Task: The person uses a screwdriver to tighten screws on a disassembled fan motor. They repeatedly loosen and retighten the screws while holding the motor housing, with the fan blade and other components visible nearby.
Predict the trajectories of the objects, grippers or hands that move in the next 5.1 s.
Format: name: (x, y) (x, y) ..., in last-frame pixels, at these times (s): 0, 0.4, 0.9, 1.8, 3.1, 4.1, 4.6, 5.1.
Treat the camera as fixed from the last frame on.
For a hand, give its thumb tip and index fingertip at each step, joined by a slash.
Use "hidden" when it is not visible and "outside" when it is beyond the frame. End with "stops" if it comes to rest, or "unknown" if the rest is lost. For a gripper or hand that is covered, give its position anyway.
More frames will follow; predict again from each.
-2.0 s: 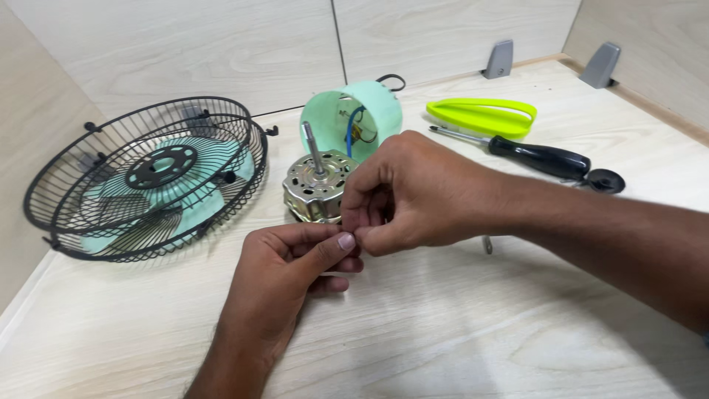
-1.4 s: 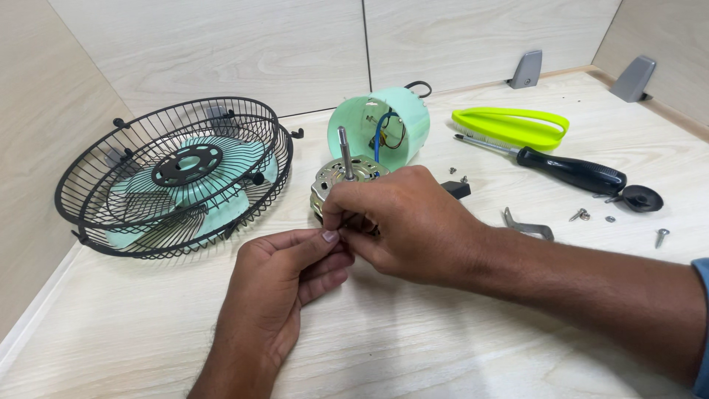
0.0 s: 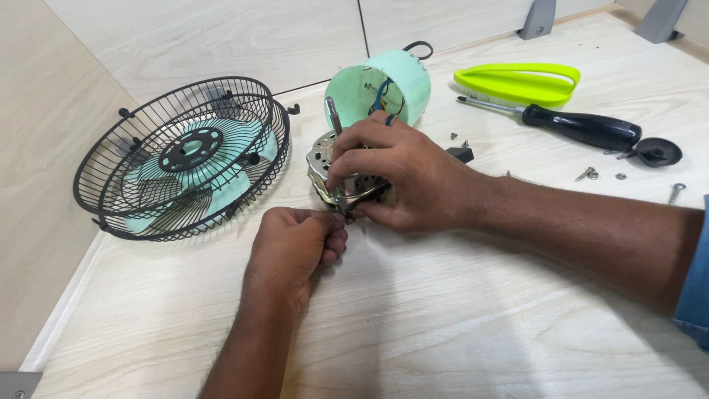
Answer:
left hand: (337, 217)/(344, 224) (356, 248)/(342, 240) (352, 230)/(347, 240) (330, 210)/(337, 208) (338, 216)/(345, 207) (330, 218)/(340, 215) (314, 198)/(326, 204) (321, 148)/(338, 179)
right hand: (359, 216)/(333, 186) (358, 215)/(335, 185) (363, 211)/(338, 184) (364, 215)/(339, 181) (366, 209)/(338, 158) (366, 210)/(340, 162) (365, 207)/(343, 161) (364, 208)/(345, 151)

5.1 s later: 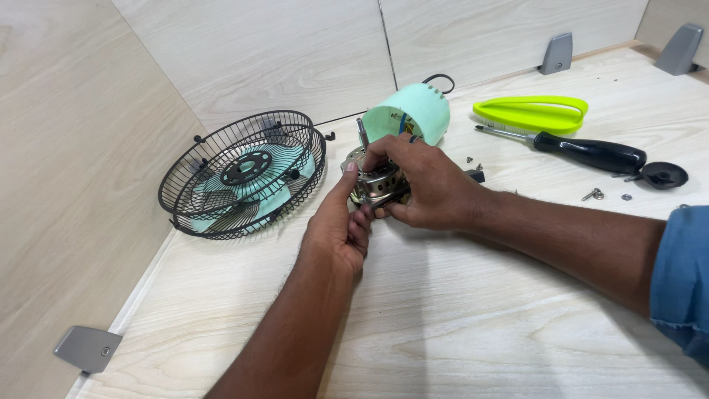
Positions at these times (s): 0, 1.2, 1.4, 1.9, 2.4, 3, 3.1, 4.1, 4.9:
black-handled screwdriver: (574, 150) (589, 147) (585, 145) (490, 67) (399, 85) (349, 87) (350, 88) (360, 88) (348, 92)
left hand: (350, 163)/(364, 190) (362, 165)/(371, 204) (361, 164)/(369, 205) (363, 166)/(378, 206) (366, 166)/(372, 208) (363, 169)/(372, 207) stops
right hand: (382, 211)/(367, 163) (576, 158)/(586, 121) (579, 158)/(590, 128) (507, 86)/(496, 65) (410, 88)/(428, 59) (353, 89)/(350, 56) (353, 89)/(351, 55) (362, 95)/(370, 65) (336, 69)/(347, 47)

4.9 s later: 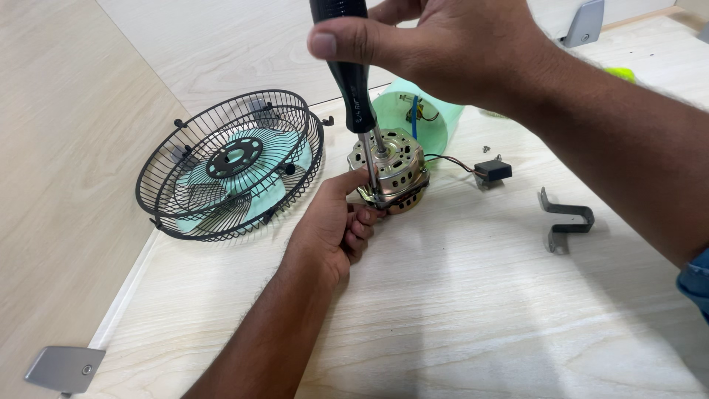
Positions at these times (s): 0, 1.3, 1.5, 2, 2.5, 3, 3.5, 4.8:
right hand: (334, 51)/(346, 22) (343, 45)/(354, 26) (341, 49)/(353, 29) (348, 45)/(354, 32) (344, 56)/(349, 28) (347, 47)/(340, 24) (339, 45)/(345, 22) (343, 62)/(342, 32)

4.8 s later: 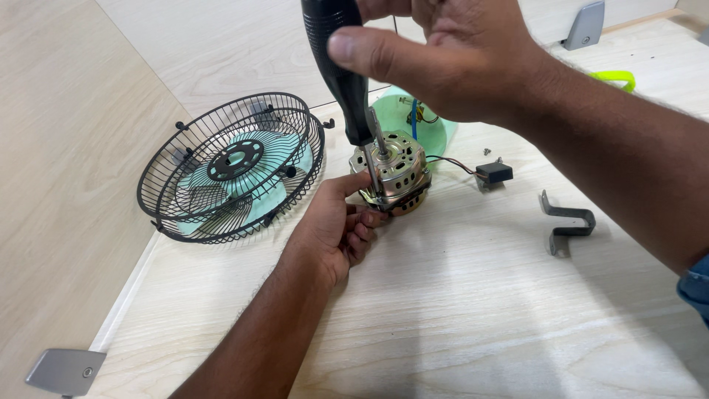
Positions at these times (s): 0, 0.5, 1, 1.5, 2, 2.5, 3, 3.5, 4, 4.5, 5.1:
right hand: (341, 64)/(339, 34) (337, 59)/(339, 23) (342, 53)/(336, 18) (339, 73)/(341, 24) (346, 68)/(339, 15) (330, 73)/(339, 27) (345, 50)/(336, 28) (347, 56)/(352, 28) (340, 55)/(342, 20) (342, 50)/(333, 20) (334, 58)/(336, 29)

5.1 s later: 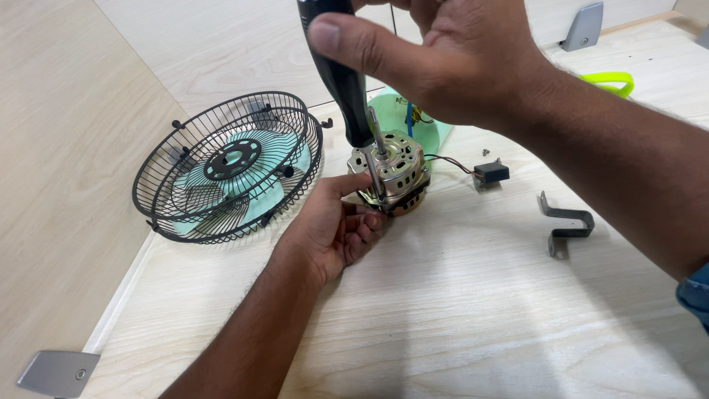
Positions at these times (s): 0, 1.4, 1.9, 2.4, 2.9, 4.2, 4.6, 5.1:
right hand: (333, 54)/(336, 24) (350, 64)/(348, 20) (348, 65)/(335, 14) (345, 71)/(345, 30) (330, 74)/(343, 33) (342, 77)/(332, 26) (352, 70)/(350, 3) (341, 71)/outside

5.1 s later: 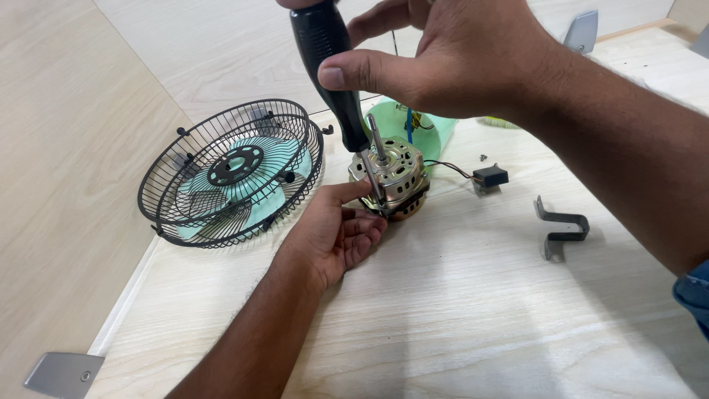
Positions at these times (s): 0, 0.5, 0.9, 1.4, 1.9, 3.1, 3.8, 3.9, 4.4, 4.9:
metal fan motor: (389, 177) (387, 177) (388, 173) (394, 172) (393, 176) (387, 176) (407, 190) (407, 192) stops
black-handled screwdriver: (343, 102) (349, 90) (353, 90) (353, 98) (353, 89) hidden (612, 123) (616, 125) (624, 130) hidden
metal motor screw: hidden hidden hidden hidden hidden (695, 173) (695, 173) (695, 173) (704, 175) (441, 196)
left hand: (368, 185)/(379, 216) (366, 172)/(374, 223) (410, 218)/(342, 131) (421, 204)/(395, 143) (417, 228)/(380, 143) (403, 219)/(385, 136) (404, 240)/(389, 150) (406, 240)/(387, 156) (399, 250)/(387, 167) (404, 250)/(376, 170)
right hand: (337, 81)/(322, 10) (343, 63)/(336, 1) (352, 67)/(332, 16) (336, 64)/(309, 45) (344, 58)/(328, 24) unknown

